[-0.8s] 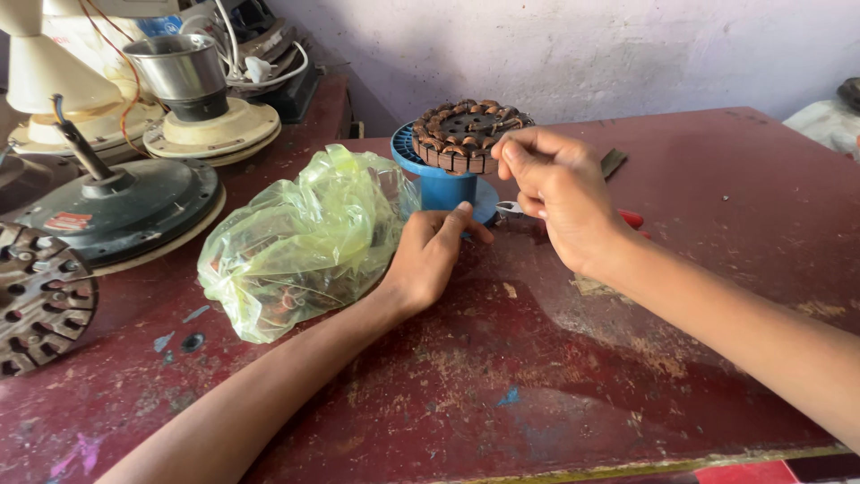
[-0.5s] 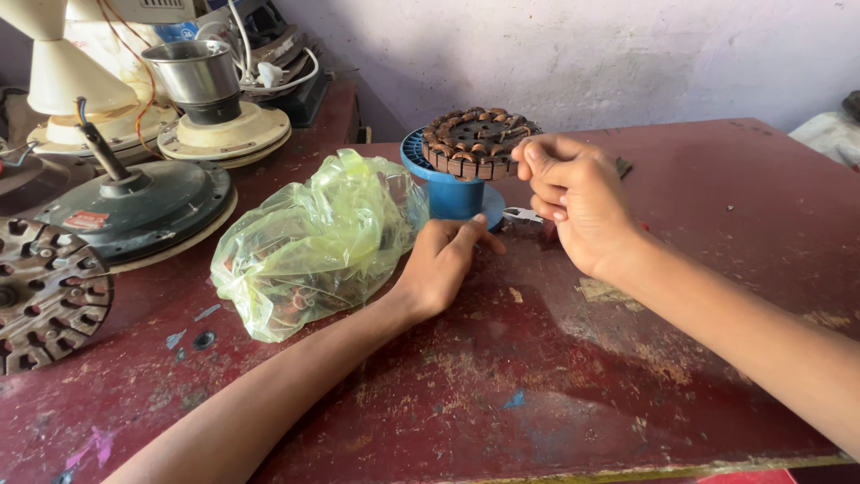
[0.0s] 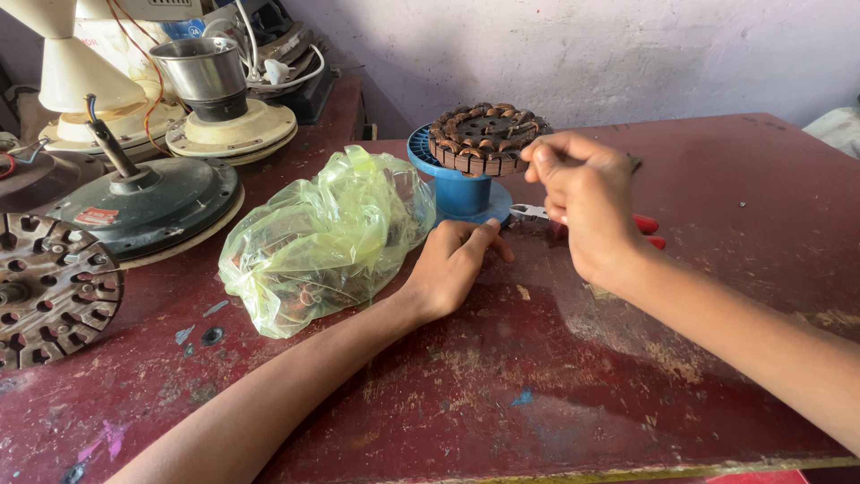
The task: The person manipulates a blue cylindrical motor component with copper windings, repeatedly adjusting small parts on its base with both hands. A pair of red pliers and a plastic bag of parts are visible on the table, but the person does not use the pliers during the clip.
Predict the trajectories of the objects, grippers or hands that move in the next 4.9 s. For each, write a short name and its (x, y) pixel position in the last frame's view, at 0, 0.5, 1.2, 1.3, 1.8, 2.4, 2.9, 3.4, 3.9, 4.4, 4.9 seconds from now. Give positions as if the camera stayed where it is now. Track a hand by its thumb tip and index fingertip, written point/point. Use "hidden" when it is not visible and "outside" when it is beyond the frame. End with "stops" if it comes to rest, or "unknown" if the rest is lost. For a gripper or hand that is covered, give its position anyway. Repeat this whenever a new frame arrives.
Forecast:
thin copper wire strand: (516, 202) hidden hidden hidden hidden hidden hidden (513, 266) (504, 225) (464, 218) (450, 242)
left hand: (491, 221)/(502, 261) (487, 222)/(498, 261) (454, 179)/(466, 201) (453, 186)/(457, 221) (471, 182)/(466, 225) (471, 190)/(459, 232) (457, 204)/(455, 237) (477, 221)/(458, 260) (471, 206)/(486, 240) (449, 170)/(484, 189) (447, 164)/(457, 199)
right hand: (540, 154)/(530, 162) (540, 148)/(527, 148) (460, 280)/(450, 273) (456, 288)/(444, 284) (455, 285)/(457, 286) (457, 291)/(456, 289) (468, 301)/(471, 297) (502, 191)/(482, 205) (518, 184)/(506, 191) (479, 224)/(476, 225) (459, 267)/(464, 253)

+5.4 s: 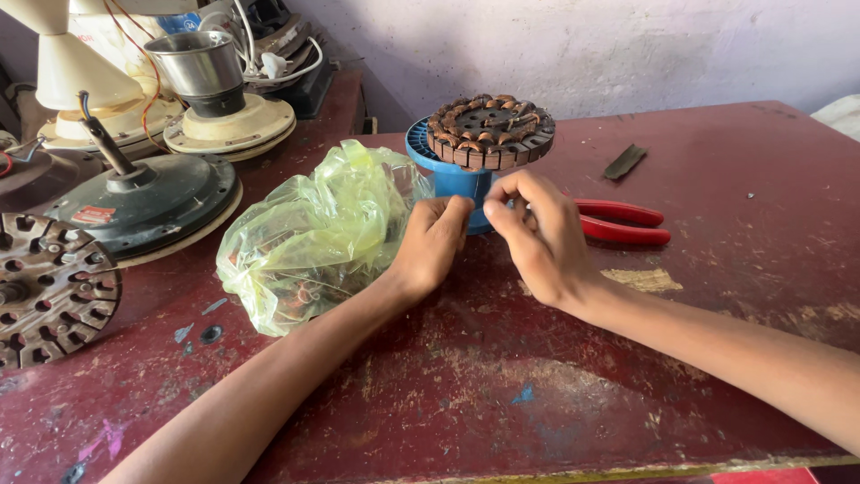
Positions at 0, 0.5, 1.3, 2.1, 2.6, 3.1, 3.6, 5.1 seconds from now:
thin copper wire strand: (478, 207) (502, 211) (506, 205) (468, 232) (456, 244) (487, 226) (514, 230) (446, 246)
left hand: (465, 200)/(463, 236) (480, 212)/(493, 243) (476, 210)/(493, 241) (476, 191)/(481, 218) (453, 175)/(449, 217) (489, 229)/(479, 233) (511, 281)/(493, 276) (443, 213)/(465, 231)
right hand: (490, 210)/(490, 212) (519, 175)/(504, 196) (531, 158)/(517, 183) (473, 243)/(483, 249) (474, 255)/(474, 260) (497, 229)/(513, 231) (518, 176)/(512, 203) (468, 277)/(460, 261)

